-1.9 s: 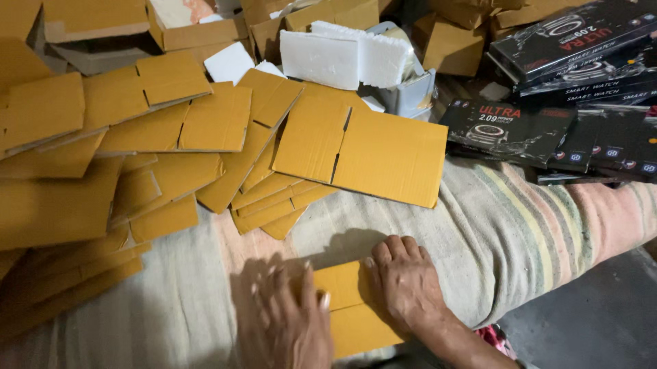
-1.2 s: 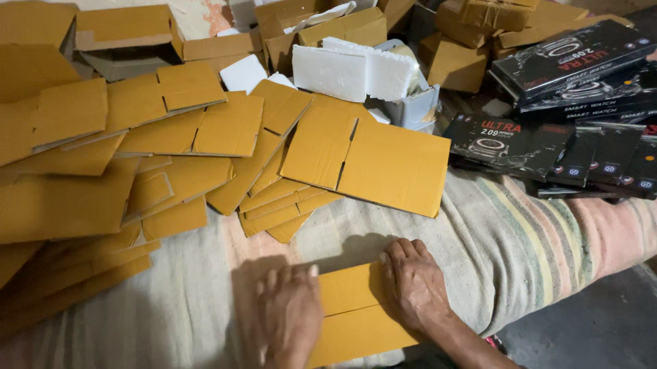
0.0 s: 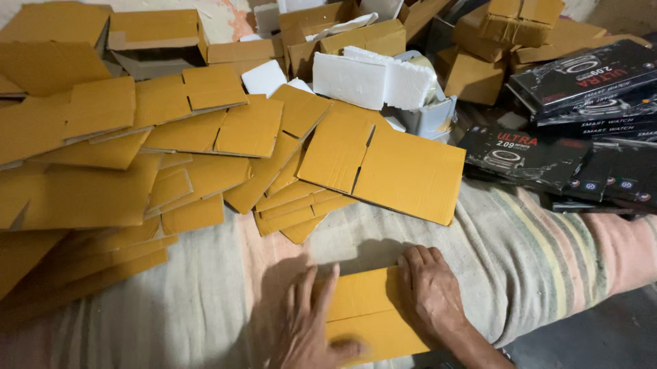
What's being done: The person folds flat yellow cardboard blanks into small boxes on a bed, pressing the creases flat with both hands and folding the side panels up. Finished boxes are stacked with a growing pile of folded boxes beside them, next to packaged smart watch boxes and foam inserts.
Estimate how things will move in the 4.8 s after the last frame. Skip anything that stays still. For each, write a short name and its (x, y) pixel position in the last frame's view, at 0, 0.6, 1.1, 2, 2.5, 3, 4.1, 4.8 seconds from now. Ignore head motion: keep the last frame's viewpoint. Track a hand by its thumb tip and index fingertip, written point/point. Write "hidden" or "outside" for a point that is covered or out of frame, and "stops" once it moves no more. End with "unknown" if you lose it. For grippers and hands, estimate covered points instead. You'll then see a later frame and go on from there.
small yellow cardboard box: (366, 316) (365, 315) (370, 300) hidden hidden hidden hidden hidden
yellow cardboard box blank: (381, 166) (381, 166) (381, 166) (382, 165) (396, 225) (350, 296) (353, 279) (352, 289)
left hand: (342, 306)/(333, 273) (345, 353)/(323, 285) (343, 351)/(311, 292) (349, 298)/(350, 285) (337, 303)/(295, 273) (249, 330)/(240, 294) (319, 316)/(290, 280) (316, 303)/(267, 272)
right hand: (400, 266)/(406, 264) (408, 356)/(386, 274) (421, 292)/(424, 257) (417, 217)/(422, 180) (506, 228)/(501, 217) (447, 280)/(466, 226) (442, 346)/(403, 289) (413, 283)/(426, 239)

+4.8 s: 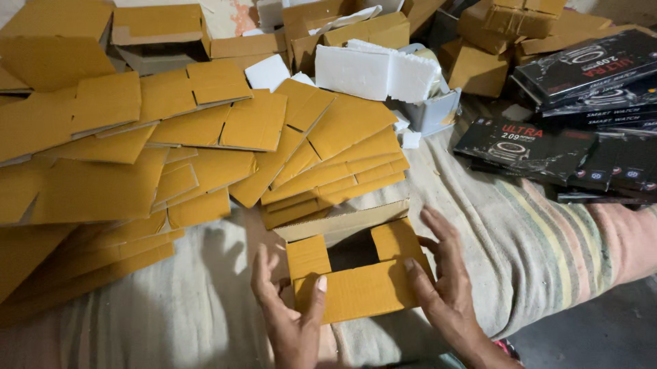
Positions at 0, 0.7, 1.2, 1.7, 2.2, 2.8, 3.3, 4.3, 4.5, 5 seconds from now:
yellow cardboard box blank: (354, 272) (369, 267) (350, 272) (361, 275) (355, 275) (360, 273) (361, 277) (360, 279) (367, 276) (371, 278)
left hand: (319, 287)/(270, 258) (295, 309)/(301, 247) (338, 283)/(297, 242) (350, 248)/(339, 234) (396, 245)/(381, 229) (348, 250)/(339, 234) (340, 251)/(338, 242) (345, 246)/(337, 245) (349, 247)/(345, 226) (353, 246)/(349, 247)
right hand: (413, 266)/(425, 223) (310, 305)/(320, 243) (384, 264)/(397, 213) (397, 265)/(396, 215) (400, 265)/(397, 219) (357, 270)/(357, 228) (351, 252)/(359, 235) (362, 239)/(375, 235) (359, 254)/(359, 236) (363, 240)/(374, 237)

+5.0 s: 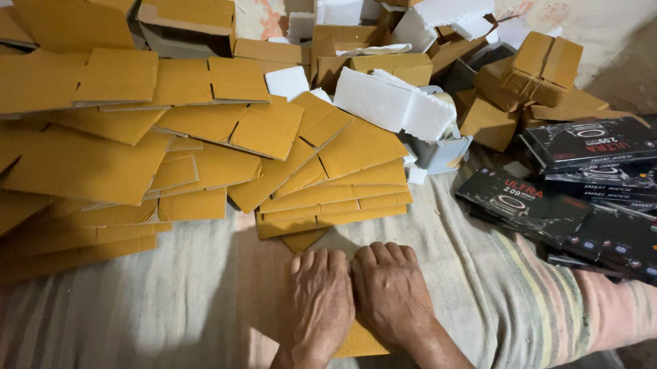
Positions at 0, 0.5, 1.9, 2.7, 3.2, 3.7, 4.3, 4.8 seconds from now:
yellow cardboard box blank: (356, 307) (357, 308) (355, 311) (365, 316) (366, 316) (364, 317) (358, 319) (359, 321)
left hand: (343, 272)/(339, 272) (341, 277)/(338, 273) (334, 279)/(333, 271) (344, 284)/(342, 273) (351, 283)/(345, 275) (348, 282)/(339, 280) (339, 271)/(327, 277) (343, 275)/(333, 268)
right hand: (354, 268)/(364, 267) (349, 280)/(353, 261) (344, 288)/(348, 270) (348, 284)/(358, 273) (352, 290)/(361, 277) (355, 290)/(364, 277) (368, 278)/(382, 270) (372, 278)/(376, 270)

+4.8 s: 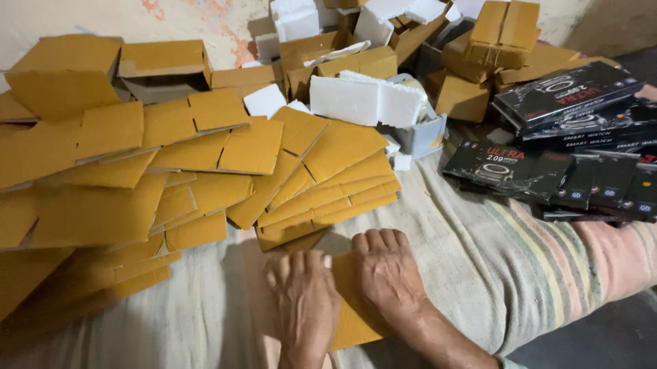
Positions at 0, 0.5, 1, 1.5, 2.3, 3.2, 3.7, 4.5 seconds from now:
left hand: (327, 262)/(318, 258) (332, 269)/(330, 264) (366, 337)/(328, 270) (336, 351)/(301, 287) (350, 334)/(329, 302) (335, 283)/(318, 249) (340, 263)/(330, 262) (329, 255)/(316, 268)
right hand: (354, 260)/(358, 252) (341, 273)/(353, 260) (342, 307)/(339, 261) (400, 321)/(384, 256) (393, 328)/(385, 284) (366, 277)/(368, 233) (357, 270)/(365, 259) (359, 247)/(375, 250)

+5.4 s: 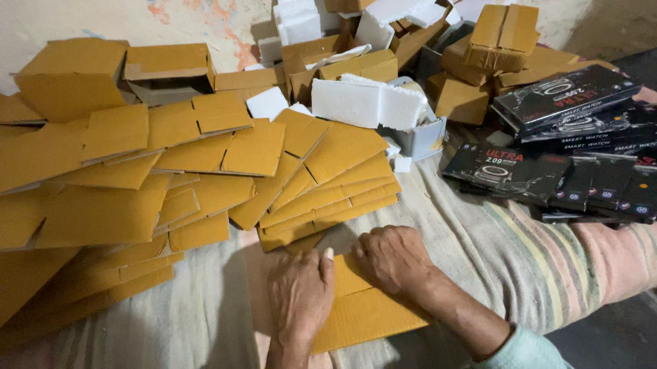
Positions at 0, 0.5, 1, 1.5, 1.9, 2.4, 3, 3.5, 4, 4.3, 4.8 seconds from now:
left hand: (325, 257)/(320, 277) (329, 264)/(324, 260) (320, 263)/(310, 235) (353, 352)/(316, 301) (363, 323)/(352, 293) (342, 330)/(312, 304) (357, 345)/(311, 301) (321, 311)/(295, 275) (331, 273)/(320, 253) (345, 264)/(336, 266) (340, 264)/(329, 265)
right hand: (356, 249)/(370, 253) (335, 273)/(348, 267) (371, 353)/(359, 257) (394, 325)/(379, 275) (389, 325)/(385, 286) (412, 332)/(399, 303) (400, 333)/(398, 286) (382, 316)/(393, 255) (366, 272)/(368, 241) (346, 276)/(356, 260) (355, 265)/(364, 254)

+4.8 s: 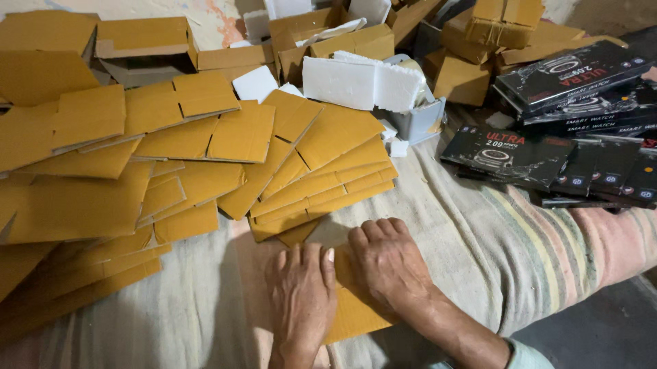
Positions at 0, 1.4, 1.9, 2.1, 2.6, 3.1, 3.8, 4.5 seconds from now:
yellow cardboard box blank: (347, 290) (366, 312) (352, 285) (354, 284) (361, 287) (366, 284) (351, 286) (350, 289)
left hand: (329, 255)/(318, 255) (310, 331)/(302, 280) (325, 324)/(302, 281) (331, 307)/(278, 269) (334, 317)/(307, 281) (314, 348)/(299, 291) (319, 284)/(304, 254) (333, 285)/(306, 253)
right hand: (345, 256)/(355, 243) outside/(391, 318) (398, 311)/(379, 287) (400, 287)/(402, 244) (402, 300)/(423, 243) (298, 323)/(307, 263) (384, 264)/(394, 222) (365, 273)/(381, 224)

